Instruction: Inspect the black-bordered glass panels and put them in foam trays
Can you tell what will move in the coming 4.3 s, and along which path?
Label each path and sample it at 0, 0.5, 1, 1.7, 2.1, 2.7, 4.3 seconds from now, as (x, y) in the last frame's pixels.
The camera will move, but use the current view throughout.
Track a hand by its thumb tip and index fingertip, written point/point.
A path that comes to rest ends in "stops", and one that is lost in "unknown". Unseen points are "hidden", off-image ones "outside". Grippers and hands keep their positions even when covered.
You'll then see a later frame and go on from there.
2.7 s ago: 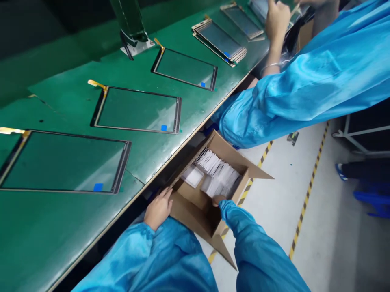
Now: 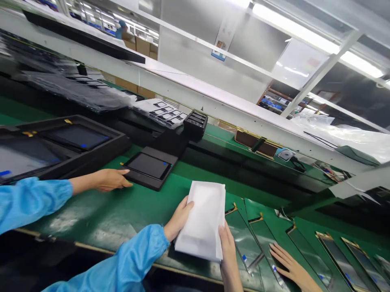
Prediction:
bundle of white protective sleeves: (203, 220) (182, 205) (168, 206) (167, 204) (167, 202) (167, 201) (170, 188)
left hand: (195, 200)/(197, 196) (168, 192)/(166, 177) (150, 191)/(151, 175) (155, 181)/(152, 184) (154, 175)/(152, 178) (154, 178)/(150, 179) (154, 164)/(151, 161)
right hand: (298, 250)/(296, 245) (261, 262)/(263, 245) (191, 194)/(191, 188) (197, 187)/(191, 189) (190, 195)/(192, 186) (198, 185)/(194, 188) (184, 194)/(200, 173)

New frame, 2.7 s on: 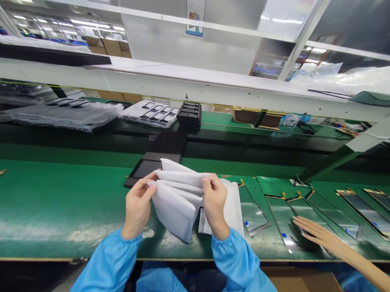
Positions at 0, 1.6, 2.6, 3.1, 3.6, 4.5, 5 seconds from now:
bundle of white protective sleeves: (179, 200) (178, 187) (156, 165) (113, 182) (64, 201) (51, 206) (51, 206)
bunch of black plastic frames: hidden (174, 224) (162, 212) (168, 200) (177, 195) (193, 214) (178, 205)
left hand: (158, 183)/(155, 184) (153, 169)/(149, 167) (135, 151)/(128, 148) unknown
right hand: (204, 178)/(200, 182) (190, 193)/(203, 166) (174, 200)/(184, 174) (180, 195)/(179, 197) (187, 193)/(188, 195) (195, 204)/(196, 210) (179, 196)/(184, 194)

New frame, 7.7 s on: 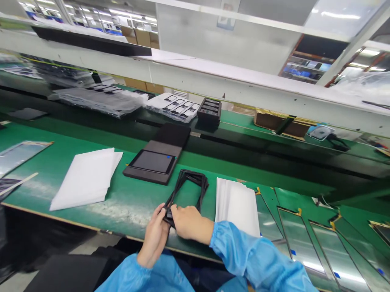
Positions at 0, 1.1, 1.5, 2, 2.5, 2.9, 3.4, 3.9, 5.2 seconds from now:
bundle of white protective sleeves: (238, 207) (233, 206) (225, 214) (243, 214) (228, 220) (245, 210) (248, 225) (246, 215) (106, 169)
bunch of black plastic frames: (186, 196) (187, 188) stops
left hand: (167, 208)/(165, 204) (229, 215)/(219, 196) (221, 208)/(214, 198) (235, 217)/(223, 181) (228, 192)/(222, 186) (221, 205)/(219, 185) (231, 203)/(227, 202) (235, 191)/(232, 191) unknown
right hand: (175, 224)/(172, 212) (240, 230)/(242, 216) (253, 238)/(251, 219) (250, 220)/(253, 207) (254, 232)/(262, 219) (254, 222)/(247, 217) (280, 231)/(267, 219) (249, 242)/(265, 203) (236, 213)/(230, 216)

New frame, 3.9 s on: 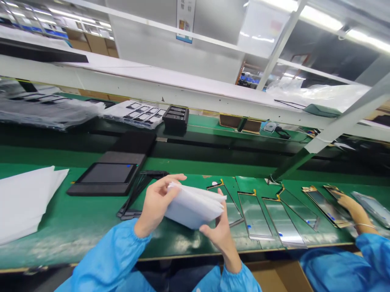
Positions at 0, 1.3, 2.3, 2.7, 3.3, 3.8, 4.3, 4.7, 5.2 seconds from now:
bundle of white protective sleeves: (194, 205) (56, 196) stops
bunch of black plastic frames: hidden (154, 183) (188, 213) (178, 193) (185, 190) stops
black-bordered glass panel: (230, 204) (230, 204) (230, 204) (230, 204) (222, 231) (237, 230) (203, 242) (201, 233) (196, 235)
single black plastic frame: hidden hidden hidden hidden (181, 194) (180, 189) (189, 217) (192, 229) (196, 237)
right hand: (200, 229)/(217, 192) (189, 207)/(188, 212) (192, 232)/(197, 233) (195, 202)/(190, 204) (214, 257)/(216, 232) (248, 238)/(252, 219) (212, 237)/(218, 215) (211, 238)/(220, 217) (205, 238)/(216, 219)

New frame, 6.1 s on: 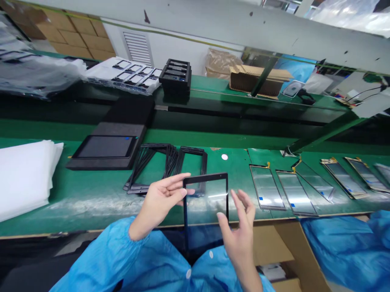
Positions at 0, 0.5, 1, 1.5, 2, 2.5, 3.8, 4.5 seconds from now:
black-bordered glass panel: (206, 213) (207, 226) (198, 223) (201, 210) (201, 211) (196, 218) (204, 220) (205, 215)
single black plastic frame: (206, 213) (205, 226) (197, 223) (199, 213) (199, 214) (197, 220) (202, 224) (202, 218)
left hand: (190, 188)/(190, 175) (187, 200)/(189, 186) (194, 204)/(201, 186) (184, 192)/(179, 186) (182, 192)/(177, 186) (200, 201)/(203, 199) (196, 192)/(200, 200) (191, 197)/(195, 185)
right hand: (223, 209)/(231, 190) (230, 191)/(225, 190) (219, 194)/(211, 196) (238, 193)/(230, 200) (242, 195)/(232, 199) (226, 205)/(224, 202) (228, 197)/(219, 208) (238, 190)/(224, 188)

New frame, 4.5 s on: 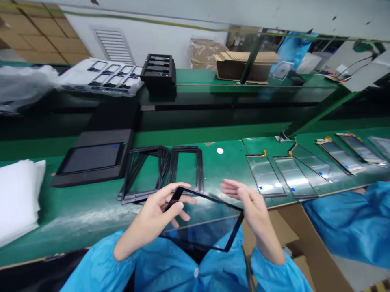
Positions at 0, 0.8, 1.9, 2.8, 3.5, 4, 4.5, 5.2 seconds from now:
black-bordered glass panel: (201, 220) (196, 220) (213, 196) (203, 210) (214, 203) (213, 207) (192, 225) (184, 228)
single black plastic frame: (201, 220) (196, 220) (213, 196) (203, 210) (214, 203) (213, 207) (192, 225) (184, 228)
left hand: (187, 200)/(191, 186) (193, 200)/(197, 197) (192, 222)/(195, 190) (185, 192)/(193, 182) (179, 202)/(188, 198) (185, 200)/(190, 183) (183, 200)/(192, 192) (170, 201)/(177, 198)
right hand: (235, 186)/(221, 185) (233, 198)/(227, 188) (224, 191)/(232, 176) (214, 201)/(222, 183) (216, 210)/(224, 197) (212, 217)/(217, 205) (200, 224)/(198, 209) (209, 193)/(205, 186)

